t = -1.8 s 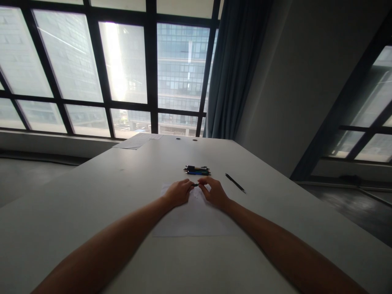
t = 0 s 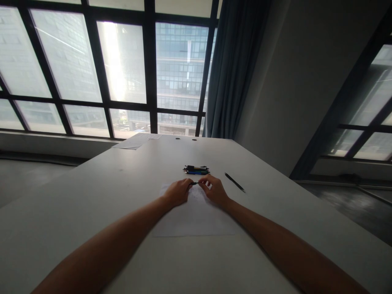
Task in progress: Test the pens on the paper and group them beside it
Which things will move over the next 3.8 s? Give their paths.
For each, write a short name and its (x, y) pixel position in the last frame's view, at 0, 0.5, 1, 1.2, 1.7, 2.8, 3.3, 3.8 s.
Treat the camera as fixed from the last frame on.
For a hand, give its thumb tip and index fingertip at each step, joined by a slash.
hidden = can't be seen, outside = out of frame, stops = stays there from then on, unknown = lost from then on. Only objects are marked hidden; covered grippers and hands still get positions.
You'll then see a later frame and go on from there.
green pen: (184, 185) (184, 185) (184, 184) (184, 185) (184, 185) (185, 185) (198, 178) (208, 180)
right hand: (200, 183)/(199, 183) (199, 183)/(198, 184) (200, 182)/(199, 183) (199, 183)/(198, 185) (199, 185)/(197, 187) (198, 186)/(198, 187) (210, 173)/(210, 176) (200, 184)/(200, 180)

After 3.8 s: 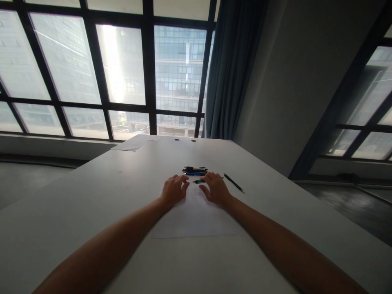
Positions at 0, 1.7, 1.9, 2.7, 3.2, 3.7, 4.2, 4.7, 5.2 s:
green pen: (207, 180) (216, 174) (216, 178) (212, 184) (197, 185) (228, 163) (233, 179) (236, 182) (236, 182)
left hand: (188, 183)/(189, 180) (188, 193)/(193, 189) (188, 194)/(193, 189) (191, 192)/(195, 186) (199, 198)/(200, 190) (191, 190)/(195, 189) (190, 192)/(192, 193) stops
right hand: (200, 185)/(199, 181) (210, 165)/(207, 175) (201, 179)/(204, 180) (203, 178)/(201, 175) (201, 183)/(198, 175) (223, 164)/(222, 156) (235, 179)/(231, 175) (206, 175)/(205, 174) (208, 179)/(206, 177)

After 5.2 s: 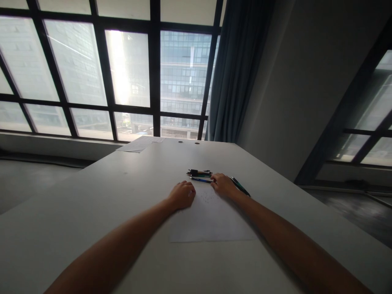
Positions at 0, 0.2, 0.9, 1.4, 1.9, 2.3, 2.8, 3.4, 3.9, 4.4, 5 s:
blue pen: (203, 180) (204, 180) (202, 185) (201, 184) (202, 194) (206, 199) (202, 194) (200, 190) (197, 192) (194, 190) (193, 190)
left hand: (193, 194)/(195, 196) (194, 192)/(195, 194) (195, 184)/(195, 182) (189, 178)/(187, 186) (202, 195)/(205, 193) (198, 198)/(209, 196) (201, 197)/(202, 194) (200, 192)/(199, 187) (199, 194)/(195, 193) (197, 191)/(194, 191) (196, 191)/(193, 191)
right hand: (212, 183)/(211, 182) (214, 183)/(212, 183) (210, 187)/(207, 186) (211, 188)/(205, 185) (205, 191)/(204, 191) (210, 187)/(206, 183) (208, 187)/(206, 185) (204, 191)/(206, 196) (203, 194)/(203, 196) (202, 192)/(204, 190) (203, 190)/(203, 188)

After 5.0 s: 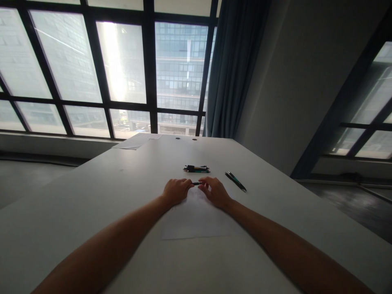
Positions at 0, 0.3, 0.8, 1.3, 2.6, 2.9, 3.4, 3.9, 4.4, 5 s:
blue pen: (188, 185) (188, 185) (186, 184) (183, 184) (182, 185) (182, 185) (182, 185) (180, 188) (181, 188) (177, 186)
left hand: (193, 185)/(190, 186) (192, 185)/(190, 186) (192, 184)/(189, 185) (190, 188)/(199, 183) (195, 189)/(195, 186) (195, 189)/(195, 187) (195, 189)/(195, 186) (196, 195)/(194, 193) (196, 195)/(194, 193) (193, 188)/(192, 188)
right hand: (199, 184)/(199, 183) (200, 184)/(199, 182) (204, 183)/(204, 184) (201, 185)/(200, 185) (198, 187)/(197, 187) (199, 188)/(198, 187) (199, 187)/(198, 186) (216, 179)/(213, 179) (216, 181)/(211, 180) (198, 190)/(197, 188)

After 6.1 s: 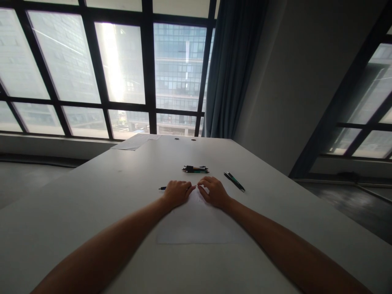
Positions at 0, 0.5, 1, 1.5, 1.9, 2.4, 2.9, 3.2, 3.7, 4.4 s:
thin pen refill: hidden hidden hidden hidden hidden hidden hidden (193, 189) (199, 183) (199, 178)
right hand: (200, 187)/(198, 187) (200, 187)/(199, 187) (199, 187)/(199, 188) (208, 182)/(208, 182) (206, 182)/(207, 184) (198, 187)/(197, 186) (195, 189)/(195, 190) (195, 189)/(195, 191) (208, 179)/(207, 182) (211, 176)/(209, 176)

